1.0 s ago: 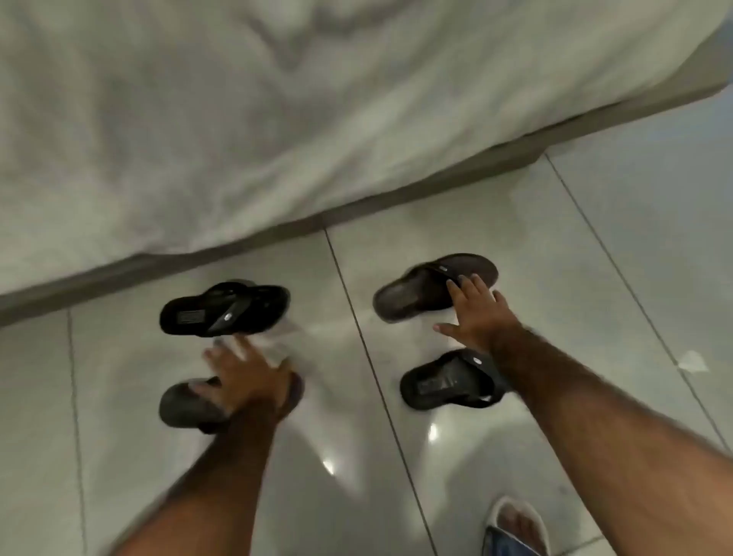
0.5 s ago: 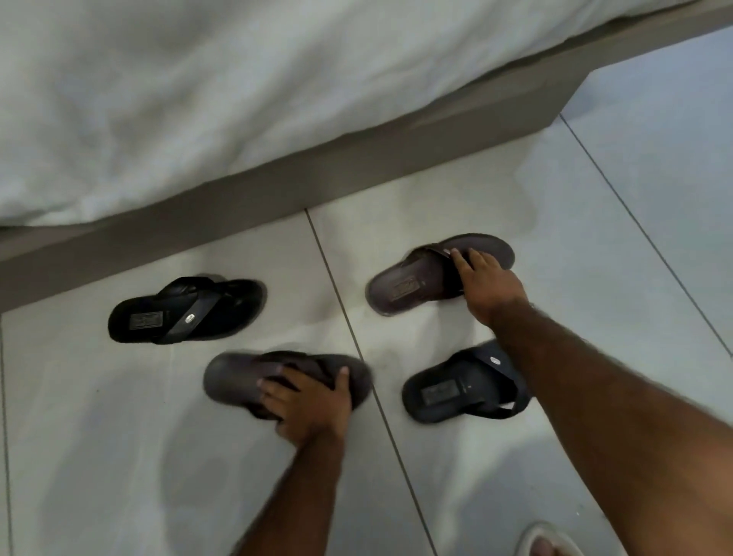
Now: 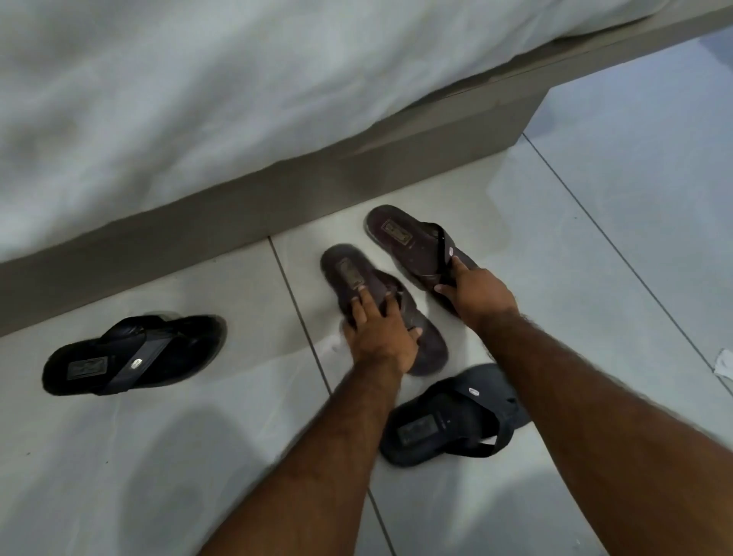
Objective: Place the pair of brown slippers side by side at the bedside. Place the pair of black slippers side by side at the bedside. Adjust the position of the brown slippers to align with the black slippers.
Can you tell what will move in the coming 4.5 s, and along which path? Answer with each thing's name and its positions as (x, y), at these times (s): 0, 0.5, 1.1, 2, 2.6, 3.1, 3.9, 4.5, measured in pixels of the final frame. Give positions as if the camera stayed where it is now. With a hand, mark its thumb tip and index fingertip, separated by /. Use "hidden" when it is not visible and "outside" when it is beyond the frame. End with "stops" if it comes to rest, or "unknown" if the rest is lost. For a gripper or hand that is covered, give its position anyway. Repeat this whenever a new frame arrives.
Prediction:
brown slipper: (381, 307) (399, 264) (413, 286) stops
brown slipper: (426, 258) (444, 239) (449, 253) stops
black slipper: (135, 355) (135, 355) (135, 355) (132, 355) (178, 383) (170, 355) (179, 387) (182, 387)
black slipper: (458, 416) (458, 416) (458, 416) (434, 438) (284, 352) (244, 327) (252, 357) (255, 355)
left hand: (418, 325)/(388, 290) (422, 285)/(406, 245) (437, 307)/(419, 266) (197, 342)/(137, 348) (209, 392)/(190, 376) (198, 364)/(179, 327) (218, 395)/(200, 363) (431, 334)/(410, 276)
right hand: (438, 285)/(452, 258) (449, 279)/(461, 248) (463, 297)/(473, 261) (468, 487)/(435, 405) (263, 375)/(289, 325) (222, 344)/(247, 299) (234, 377)/(260, 321) (446, 282)/(457, 259)

